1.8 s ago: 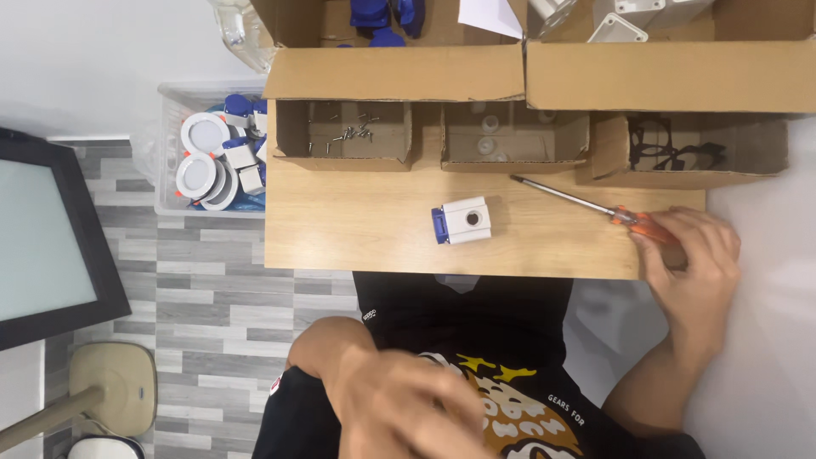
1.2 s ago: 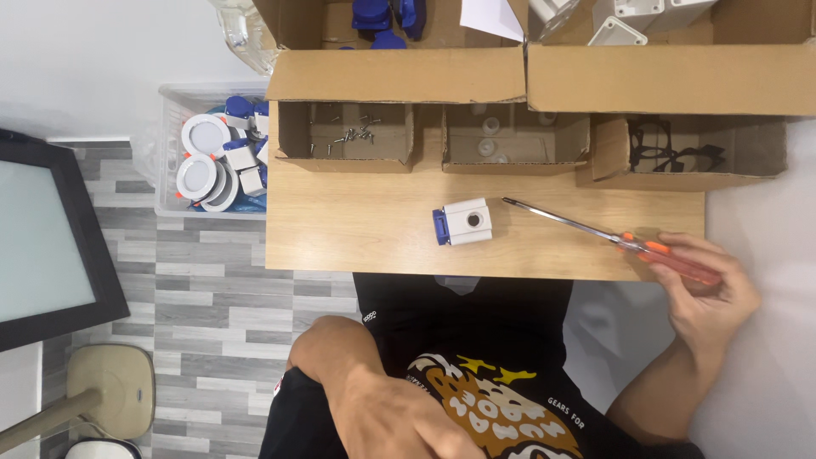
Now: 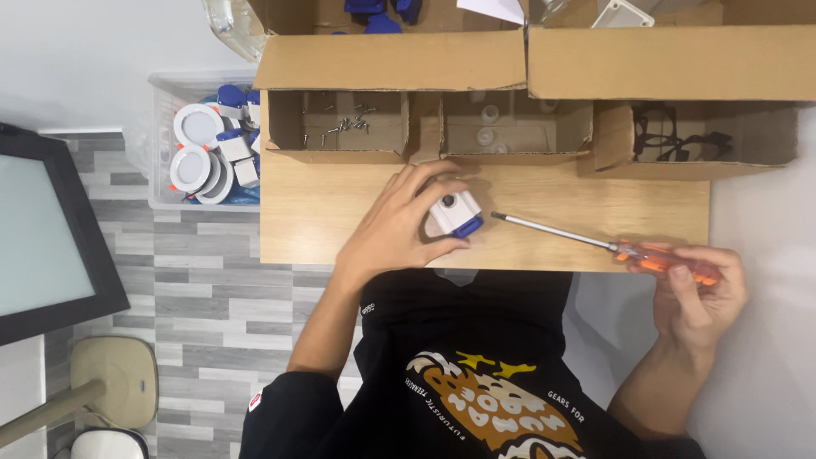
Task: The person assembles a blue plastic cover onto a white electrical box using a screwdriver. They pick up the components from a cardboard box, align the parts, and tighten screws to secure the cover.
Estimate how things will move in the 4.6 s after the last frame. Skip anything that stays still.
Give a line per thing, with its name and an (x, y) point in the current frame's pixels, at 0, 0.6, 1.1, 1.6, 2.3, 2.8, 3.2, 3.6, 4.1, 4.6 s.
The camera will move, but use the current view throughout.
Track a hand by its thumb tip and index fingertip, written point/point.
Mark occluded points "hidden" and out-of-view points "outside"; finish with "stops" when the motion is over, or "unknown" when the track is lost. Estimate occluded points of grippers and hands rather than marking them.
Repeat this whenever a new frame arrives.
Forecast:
orange-handled screwdriver: (616, 247) (601, 259) (599, 258) (599, 258) (593, 262) stops
left hand: (470, 249)/(465, 189) (473, 233)/(464, 192) stops
right hand: (674, 266)/(682, 254) (661, 274)/(668, 262) (658, 265)/(654, 258) (662, 265)/(658, 258) (639, 283)/(653, 271) (624, 279)/(632, 259) (660, 259)/(638, 250) (629, 274)/(649, 258) (632, 266)/(639, 258) (635, 262)/(636, 252)

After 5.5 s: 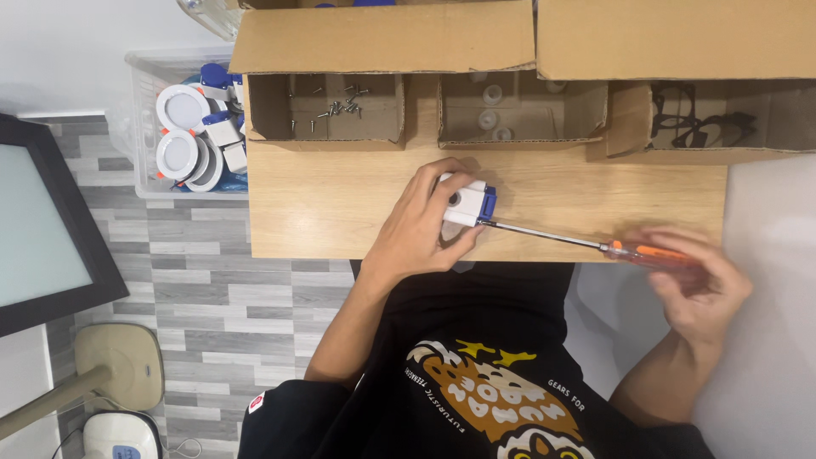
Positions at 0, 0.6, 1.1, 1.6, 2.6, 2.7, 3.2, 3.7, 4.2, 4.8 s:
orange-handled screwdriver: (604, 247) (607, 248) (610, 251) (606, 253) (613, 255) (619, 257) (636, 258) (644, 242) (636, 243) (615, 255)
small metal screw: (481, 222) (480, 223) (481, 223) (480, 223) (482, 220) (486, 219) (424, 174) hidden hidden hidden
left hand: (480, 225)/(471, 179) (478, 223)/(467, 174) (478, 223)/(467, 174) (480, 223)/(466, 174) (484, 221)/(469, 172) (488, 220)/(476, 182) (428, 180)/(411, 176) (446, 200)/(428, 196) (497, 234)/(486, 191) (490, 230)/(491, 202)
right hand: (650, 273)/(654, 237) (655, 278)/(663, 239) (649, 274)/(672, 261) (649, 264)/(655, 257) (654, 277)/(666, 262) (660, 280)/(674, 269) (681, 286)/(695, 274) (682, 276)/(706, 260) (697, 271)/(711, 257) (677, 276)/(685, 262)

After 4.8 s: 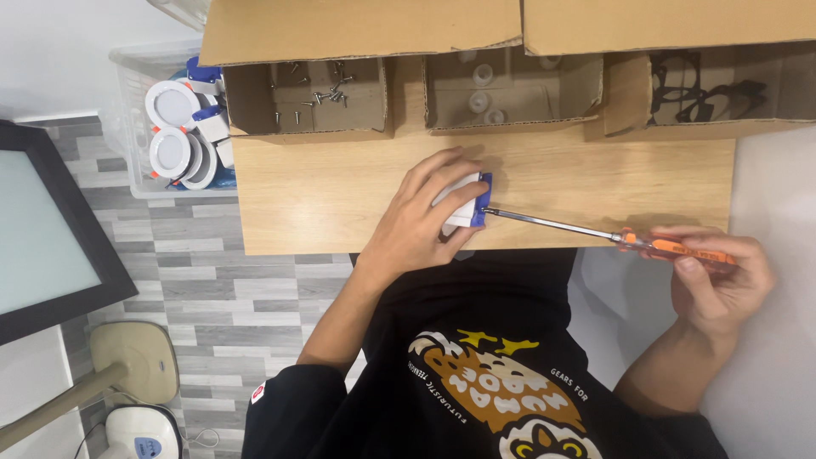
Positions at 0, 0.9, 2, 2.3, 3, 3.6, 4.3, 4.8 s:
right hand: (682, 258)/(691, 243) (650, 248)/(648, 232) (675, 229)/(650, 229) (653, 249)/(660, 235) (647, 249)/(662, 242) (651, 245)/(656, 235) (653, 257)/(668, 248) (662, 242)/(658, 237)

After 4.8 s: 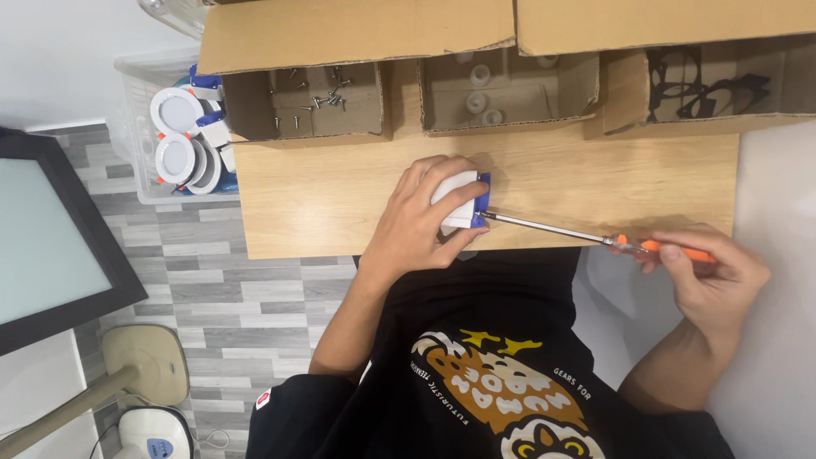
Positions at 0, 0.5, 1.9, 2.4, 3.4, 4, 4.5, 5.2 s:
orange-handled screwdriver: (608, 241) (609, 239) (626, 242) (633, 243) (640, 214) (630, 230) (621, 237) (608, 234)
small metal screw: (482, 214) (481, 214) (483, 217) (357, 128) hidden hidden hidden hidden
left hand: (489, 225)/(482, 189) (482, 225)/(482, 189) (485, 219)/(483, 208) (353, 134)/(343, 131) (490, 220)/(479, 170) (485, 217)/(469, 205) (485, 221)/(482, 202) (477, 221)/(489, 205)
right hand: (664, 240)/(659, 235) (673, 234)/(660, 230) (682, 262)/(687, 249) (693, 262)/(698, 248) (715, 233)/(713, 222) (709, 245)/(706, 234) (703, 250)/(700, 239) (657, 252)/(668, 233)

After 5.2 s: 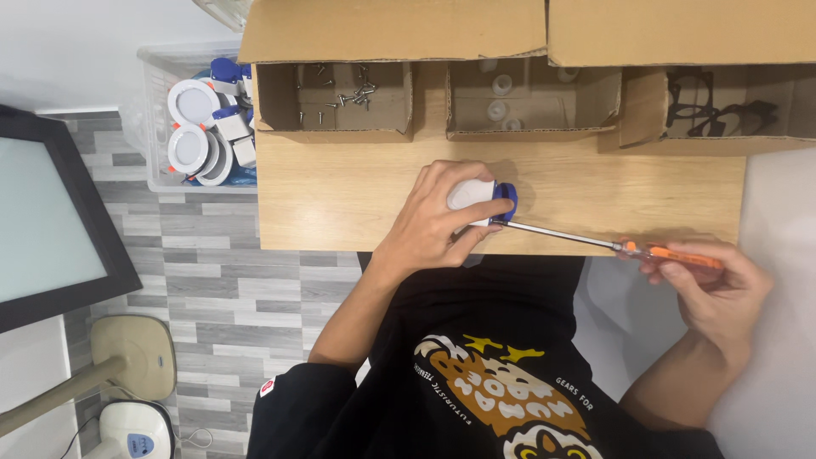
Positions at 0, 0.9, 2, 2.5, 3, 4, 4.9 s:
right hand: (664, 265)/(676, 248) (667, 270)/(694, 251) (672, 260)/(686, 247) (674, 247)/(673, 241) (700, 247)/(673, 238) (676, 262)/(679, 249) (680, 259)/(688, 249)

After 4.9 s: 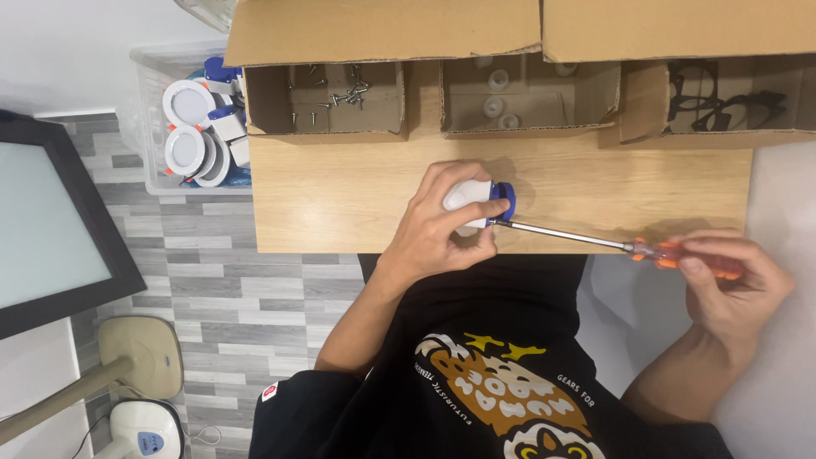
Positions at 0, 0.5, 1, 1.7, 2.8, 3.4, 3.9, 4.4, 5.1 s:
orange-handled screwdriver: (627, 247) (625, 246) (635, 250) (646, 256) (687, 219) (709, 212) (661, 230) (630, 237) (628, 234)
left hand: (487, 223)/(503, 206) (488, 222)/(502, 207) (492, 219)/(503, 204) (497, 229)/(502, 225) (459, 189)/(432, 177) (515, 243)/(487, 187) (506, 226)/(485, 206) (497, 228)/(495, 204) (496, 225)/(497, 206)
right hand: (683, 255)/(691, 245) (696, 246)/(684, 236) (695, 267)/(705, 256) (709, 277)/(720, 267) (752, 261)/(762, 242) (790, 242)/(788, 233) (745, 245)/(740, 238) (713, 246)/(708, 237) (711, 239)/(703, 232)

